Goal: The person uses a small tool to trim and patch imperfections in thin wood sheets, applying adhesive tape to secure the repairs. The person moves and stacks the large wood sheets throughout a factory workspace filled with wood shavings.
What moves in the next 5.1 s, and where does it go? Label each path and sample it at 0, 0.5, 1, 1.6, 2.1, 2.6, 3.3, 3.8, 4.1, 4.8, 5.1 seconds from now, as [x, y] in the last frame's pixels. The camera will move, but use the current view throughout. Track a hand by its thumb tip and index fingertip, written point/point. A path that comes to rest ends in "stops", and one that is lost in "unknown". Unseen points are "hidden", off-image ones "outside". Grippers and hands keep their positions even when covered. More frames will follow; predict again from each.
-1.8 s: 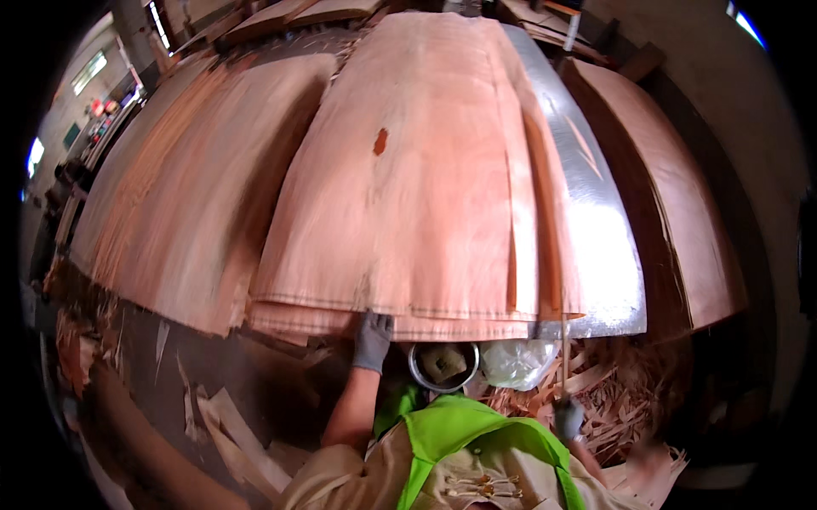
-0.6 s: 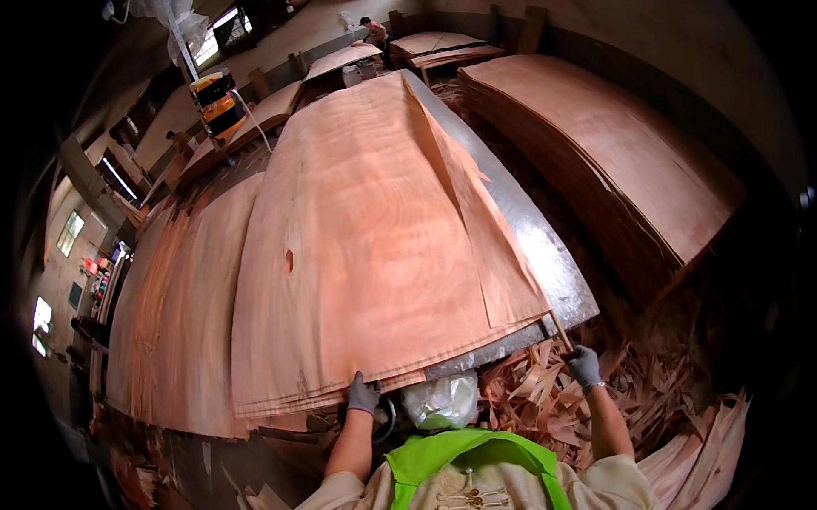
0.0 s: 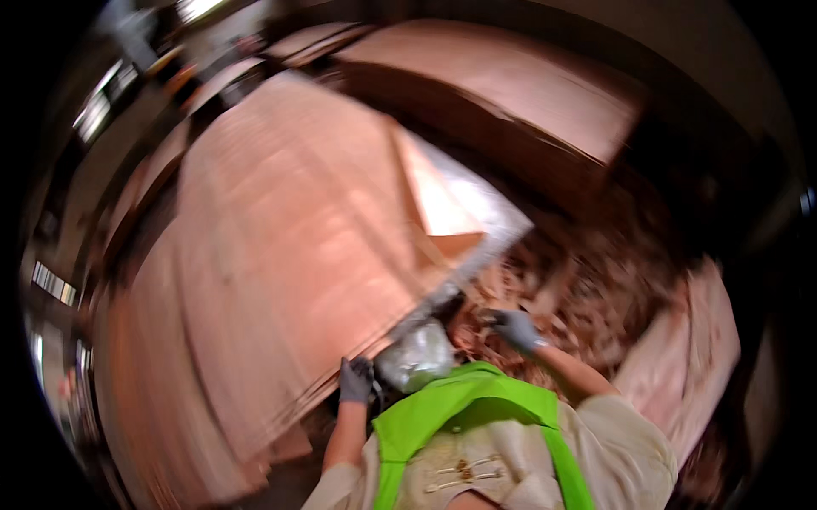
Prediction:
large wood veneer sheet: [306, 242] [328, 189] stops
long thin bamboo stick: [415, 242] [296, 240] [301, 203] stops
small black knife: [486, 317] [522, 382] [640, 422] [657, 445] [718, 482] [686, 499] [641, 481] [660, 461] [646, 485] outside outside
ragged thin veneer piece: [677, 357] [677, 357] [677, 357] [738, 367] [800, 308] hidden [731, 390] [715, 388] [712, 400] [656, 445] [657, 444]
left hand: [344, 360]/[359, 360] [323, 314]/[330, 313] [339, 294]/[320, 289] [594, 239]/[591, 229] [702, 324]/[717, 298] [726, 286]/[735, 293] [670, 328]/[676, 338] [633, 361]/[652, 358] [636, 364]/[659, 358] [626, 376]/[631, 382] [651, 358]/[652, 362]
right hand: [489, 327]/[486, 317] [528, 391]/[528, 381] [631, 423]/[641, 431] [655, 449]/[655, 450] unknown

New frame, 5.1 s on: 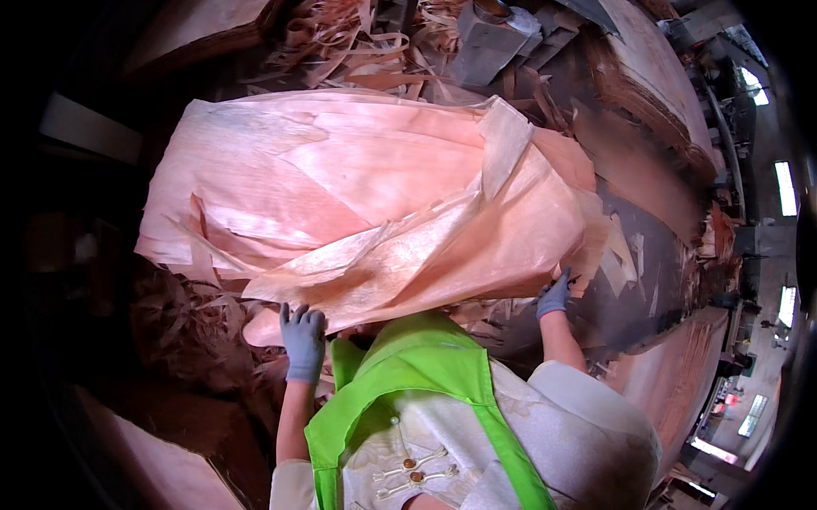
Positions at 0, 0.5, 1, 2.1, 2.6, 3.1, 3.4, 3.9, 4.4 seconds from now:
small black knife: [558, 277] [521, 180] [125, 88] hidden hidden hidden hidden outside outside
ragged thin veneer piece: [428, 261] [348, 273] [144, 350] outside outside outside outside outside outside
left hand: [320, 324]/[321, 318] [203, 400]/[196, 383] [163, 499]/[152, 490] outside outside unknown
right hand: [565, 268]/[558, 270] [526, 139]/[519, 146] [89, 70]/[103, 64] unknown

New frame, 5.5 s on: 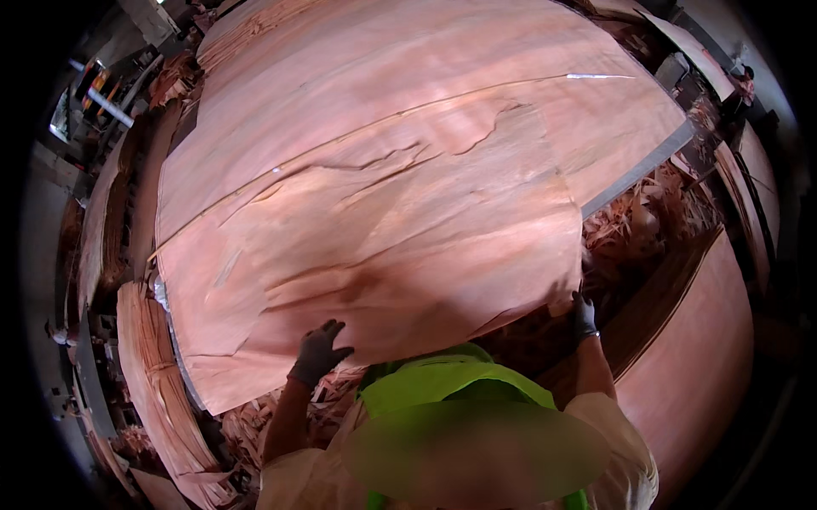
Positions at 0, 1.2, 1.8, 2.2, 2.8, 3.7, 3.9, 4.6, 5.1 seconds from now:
small black knife: [578, 297] [565, 154] [636, 201] [591, 151] [609, 137] [336, 292] [353, 287] [575, 159] [450, 248]
ragged thin veneer piece: [408, 255] [446, 217] [518, 234] [480, 247] [450, 247] [422, 244] [448, 225] [463, 238] [420, 250]
left hand: [349, 350]/[339, 325] [312, 209]/[319, 192] [349, 278]/[356, 259] [369, 212]/[365, 200] [454, 266]/[424, 257] [352, 291]/[344, 291] [346, 299]/[335, 296] [337, 299]/[333, 299] [354, 296]/[335, 289]
right hand: [576, 292]/[574, 294] [553, 162]/[557, 159] [626, 195]/[622, 187] [585, 160]/[585, 161] [601, 142]/[607, 144] [342, 293]/[347, 291] [365, 284]/[367, 282] [584, 161]/[568, 159] [460, 247]/[451, 240]

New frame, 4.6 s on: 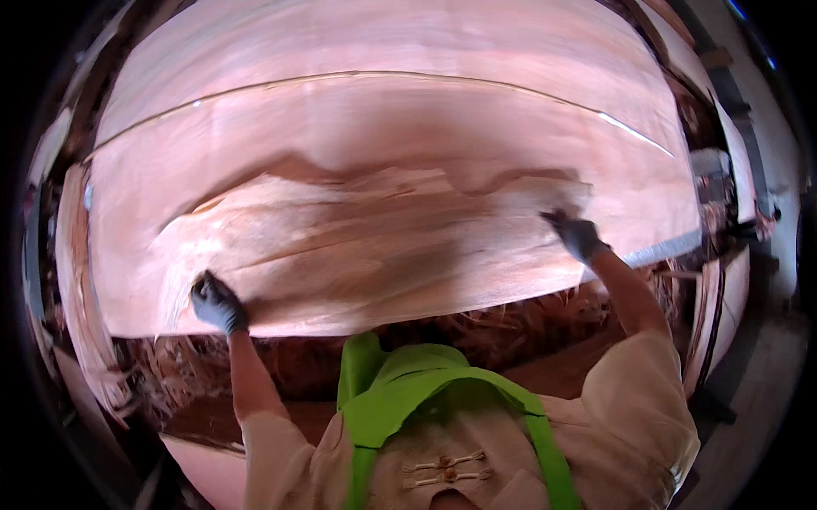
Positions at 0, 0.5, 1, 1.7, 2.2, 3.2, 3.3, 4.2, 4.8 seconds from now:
small black knife: [550, 218] [340, 266] [229, 264] [320, 290] [467, 268] [511, 183] [559, 152] [693, 368] [491, 302]
ragged thin veneer piece: [370, 249] [306, 254] [307, 248] [343, 252] [382, 247] [377, 246] [378, 218] [524, 323] [397, 281]
left hand: [210, 276]/[208, 273] [229, 276]/[212, 263] [234, 273]/[211, 264] [283, 288]/[259, 268] [278, 283]/[267, 262] [275, 282]/[265, 262] [274, 283]/[262, 265] [277, 273]/[266, 254] [274, 281]/[262, 263]
right hand: [559, 227]/[542, 213] [349, 271]/[345, 256] [237, 270]/[241, 258] [330, 294]/[330, 283] [480, 263]/[478, 254] [525, 179]/[528, 172] [563, 158]/[566, 156] [708, 362]/[709, 366] [494, 308]/[511, 281]

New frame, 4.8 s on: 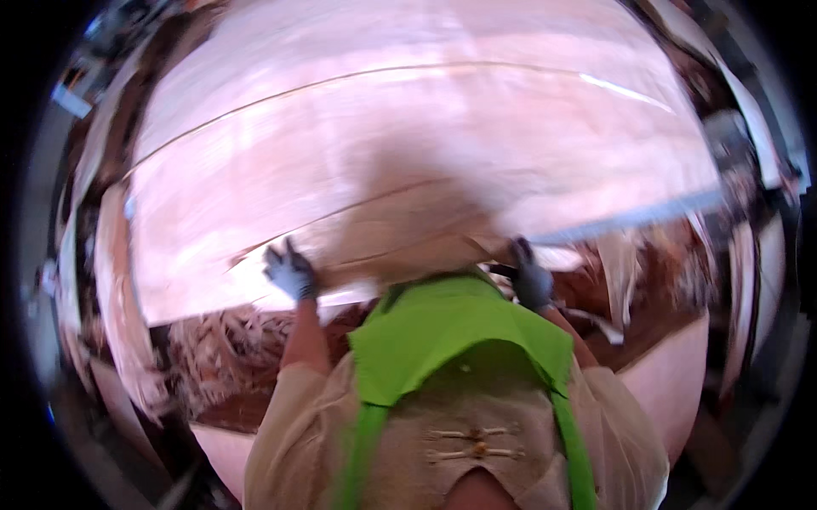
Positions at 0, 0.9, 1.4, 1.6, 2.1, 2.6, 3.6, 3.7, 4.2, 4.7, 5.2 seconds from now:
small black knife: [503, 270] [477, 321] [150, 290] [238, 250] [377, 102] [182, 39] [137, 9] [131, 12] [96, 111] [143, 254] [247, 314]
ragged thin veneer piece: [408, 249] [421, 258] [275, 210] [186, 278] [133, 392] [116, 194] [156, 184] [165, 184] stops
white adhesive tape strip: hidden [98, 49] [98, 49] [98, 49] [98, 49] [98, 49] [98, 49] [96, 49] [65, 150] [100, 251] [213, 314]
left hand: [299, 253]/[289, 237] [321, 221]/[310, 214] [228, 339]/[235, 321] [159, 361]/[165, 354] [68, 369]/[65, 366] [130, 160]/[134, 149] [122, 249]/[116, 240] [126, 236]/[120, 226] [80, 132]/[87, 116] [64, 217]/[69, 206] [205, 308]/[208, 305]
right hand: [506, 277]/[521, 249] [455, 297]/[451, 255] [136, 256]/[98, 267] [217, 213]/[178, 209] [372, 101]/[362, 89] [174, 54]/[182, 34] [128, 25]/[142, 8] [122, 25]/[135, 12] [93, 129]/[97, 131] [136, 261]/[142, 261] [240, 315]/[242, 302]

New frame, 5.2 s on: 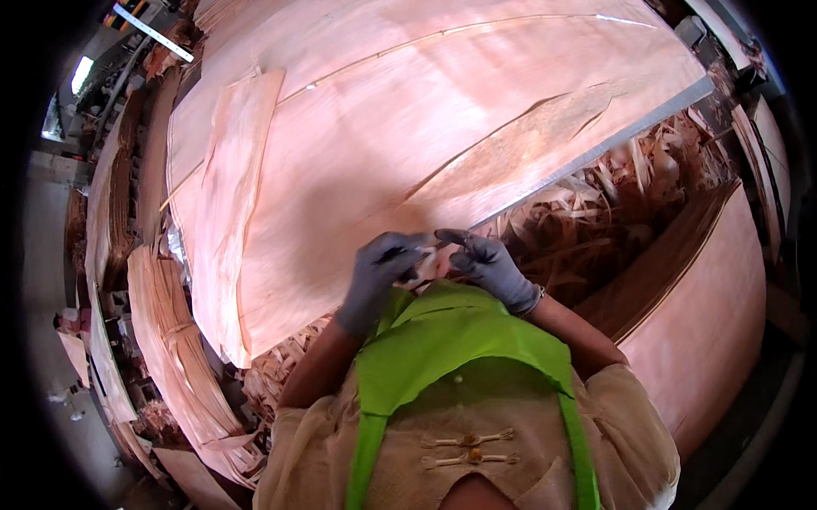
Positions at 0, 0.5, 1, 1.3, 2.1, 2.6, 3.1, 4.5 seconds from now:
small black knife: [460, 249] [469, 248] [482, 226] [455, 254] [458, 219] [434, 189] [446, 221] [617, 97]
white adhesive tape strip: [425, 259] [452, 267] [446, 248] [449, 262] [447, 248] [419, 224] [424, 225] [613, 96]
left hand: [412, 255]/[415, 250] [412, 209]/[411, 201] [439, 230]/[446, 226] [442, 235]/[441, 225] [407, 201]/[403, 195] [400, 203]/[402, 195] [397, 215]/[420, 208] [584, 106]/[592, 99]
right hand: [452, 252]/[445, 241] [453, 258]/[448, 263] [462, 235]/[455, 232] [454, 252]/[454, 245] [447, 229]/[445, 229] [419, 202]/[418, 202] [428, 236]/[426, 227] [609, 101]/[607, 103]

